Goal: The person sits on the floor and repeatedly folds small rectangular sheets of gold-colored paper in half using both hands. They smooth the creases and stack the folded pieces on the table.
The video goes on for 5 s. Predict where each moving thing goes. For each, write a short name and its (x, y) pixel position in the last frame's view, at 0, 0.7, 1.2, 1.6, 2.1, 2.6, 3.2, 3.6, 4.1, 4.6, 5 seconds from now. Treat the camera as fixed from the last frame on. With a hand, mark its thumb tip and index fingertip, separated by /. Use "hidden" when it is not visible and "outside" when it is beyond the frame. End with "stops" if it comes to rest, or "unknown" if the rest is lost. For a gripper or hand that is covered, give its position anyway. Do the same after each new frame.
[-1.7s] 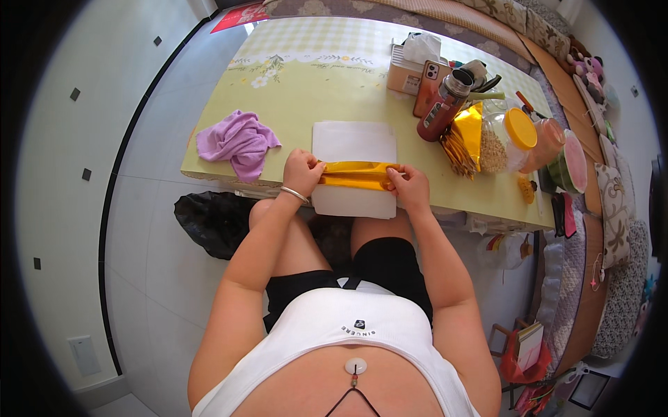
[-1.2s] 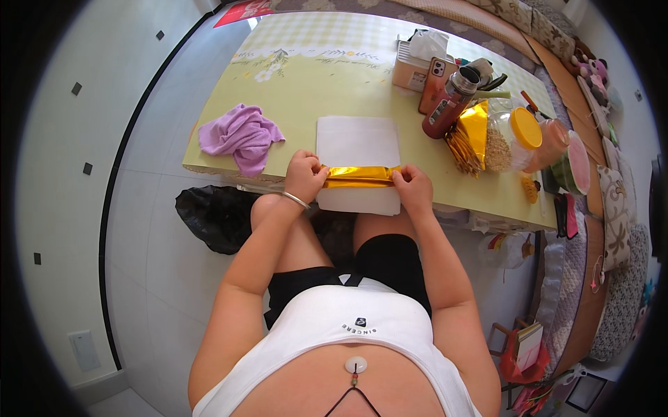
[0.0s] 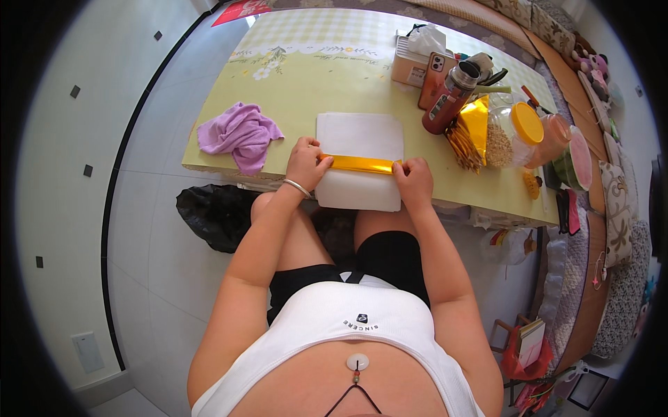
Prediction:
gold foil paper sheet with white back: (361, 165) (355, 164) (355, 165) (355, 165) (360, 167) (367, 164) (356, 157) (359, 156) (354, 146) (355, 159) (352, 156)
left hand: (330, 160)/(322, 160) (330, 161)/(320, 161) (329, 160)/(318, 164) (342, 169)/(334, 149) (348, 196)/(329, 158) (363, 178)/(363, 164) (338, 160)/(348, 156) (350, 198)/(347, 190) (335, 187)/(336, 180) (342, 176)/(337, 172) (329, 150)/(319, 154)
right hand: (395, 165)/(402, 172) (362, 181)/(362, 160) (355, 188)/(358, 160) (352, 191)/(356, 163) (389, 187)/(392, 166) (397, 178)/(395, 167) (391, 189)/(388, 183) (373, 186)/(376, 185) (370, 179)/(373, 173) (370, 159)/(376, 158) (370, 141)/(379, 145)

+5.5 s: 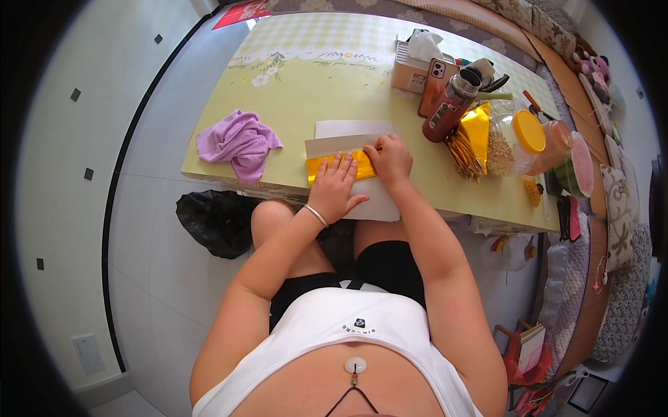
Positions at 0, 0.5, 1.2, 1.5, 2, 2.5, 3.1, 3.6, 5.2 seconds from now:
left hand: (366, 196)/(354, 160) (365, 194)/(351, 156) (338, 195)/(328, 156) (331, 181)/(331, 172) (340, 180)/(343, 172) (362, 172)/(354, 172) (359, 171)/(352, 176) (341, 185)/(338, 173) (329, 173)/(325, 157)
right hand: (367, 148)/(378, 151) (368, 147)/(377, 151) (373, 190)/(378, 158) (362, 191)/(363, 164) (371, 188)/(369, 178) (379, 168)/(384, 166) (367, 180)/(370, 156) (359, 209)/(352, 173) (347, 190)/(345, 169)

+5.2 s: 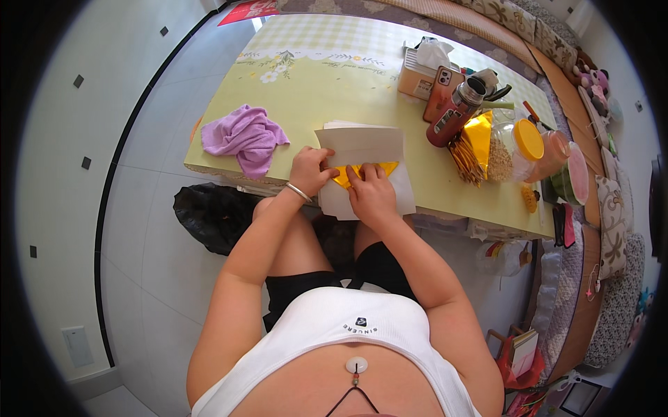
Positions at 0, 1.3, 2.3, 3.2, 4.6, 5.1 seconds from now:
gold foil paper sheet with white back: (360, 163) (357, 176) (363, 166) (361, 152) (489, 161) (485, 138)
gold foil paper sheet with white back: (342, 200) (342, 200) (342, 200) (372, 197) (399, 170) (417, 177)
left hand: (334, 172)/(331, 156) (342, 178)/(347, 167) (339, 179)/(336, 168) (329, 157)/(327, 151) (452, 173)/(449, 171) (464, 157)/(461, 163)
right hand: (352, 189)/(350, 168) (371, 179)/(363, 157) (380, 188)/(384, 167) (391, 159)/(389, 156) (380, 166)/(381, 157) (380, 166)/(378, 162)

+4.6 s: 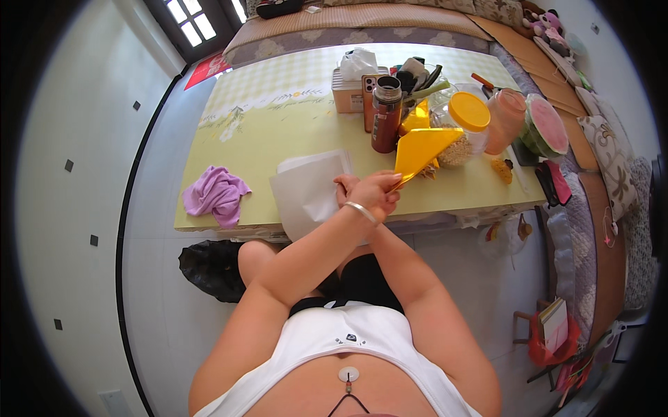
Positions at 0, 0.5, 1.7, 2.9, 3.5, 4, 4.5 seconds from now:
gold foil paper sheet with white back: (422, 149) (417, 127) (411, 126) stops
left hand: (393, 174)/(393, 173) (408, 153)/(407, 161) (295, 206)/(289, 194) (306, 213)/(300, 197) (315, 221)/(303, 192) (323, 236)/(324, 201) (310, 225)/(314, 203)
right hand: (336, 189)/(335, 180) (332, 190)/(328, 187) (339, 186)/(336, 184) (349, 172)/(346, 170) (356, 172)/(353, 169) (353, 175)/(350, 171) (342, 177)/(340, 175)

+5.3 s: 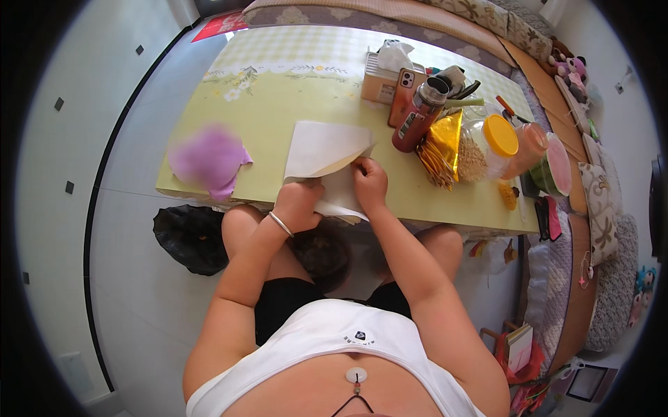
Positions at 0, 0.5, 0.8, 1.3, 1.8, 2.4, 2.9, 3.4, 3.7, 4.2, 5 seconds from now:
gold foil paper sheet with white back: (328, 156) (339, 159) (343, 180) (342, 177) (340, 177) (342, 170) (340, 171) (341, 170) (337, 166) (339, 167) (338, 174)
left hand: (316, 209)/(319, 195) (356, 223)/(346, 194) (319, 194)/(312, 166) (315, 193)/(318, 171) (315, 196)/(317, 190) (309, 181)/(300, 188) (308, 182)/(298, 191) (313, 182)/(328, 169) (325, 203)/(334, 179) (304, 173)/(300, 151) (305, 167)/(303, 173)
right hand: (355, 166)/(352, 162) (381, 189)/(376, 180) (379, 196)/(376, 182) (378, 225)/(369, 193) (379, 197)/(375, 180) (373, 177)/(384, 183) (373, 177)/(385, 183) (371, 179)/(384, 176) (351, 193)/(354, 163) (373, 171)/(377, 152) (371, 161)/(372, 166)

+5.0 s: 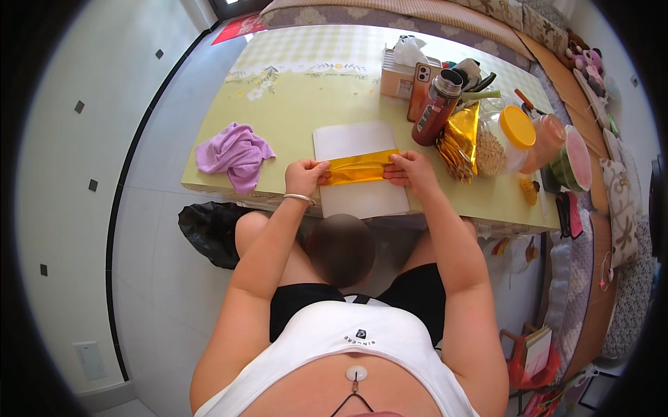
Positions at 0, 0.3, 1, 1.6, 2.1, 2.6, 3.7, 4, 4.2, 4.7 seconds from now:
gold foil paper sheet with white back: (359, 168) (359, 174) (362, 182) (362, 181) (357, 182) (362, 183) (362, 180) (339, 163) (349, 154) (357, 165)
left hand: (326, 161)/(325, 167) (329, 170)/(325, 176) (332, 179)/(321, 184) (336, 178)/(323, 180) (340, 187)/(327, 169) (342, 204)/(333, 183) (356, 178)/(356, 176) (336, 177)/(337, 175) (360, 205)/(351, 181) (343, 219)/(351, 196)
right hand: (391, 155)/(393, 160) (390, 165)/(393, 172) (394, 181)/(399, 182) (387, 182)/(391, 165) (357, 214)/(360, 183) (394, 194)/(392, 179) (391, 191)/(391, 159) (393, 201)/(390, 173) (384, 209)/(383, 188) (382, 212)/(375, 191)

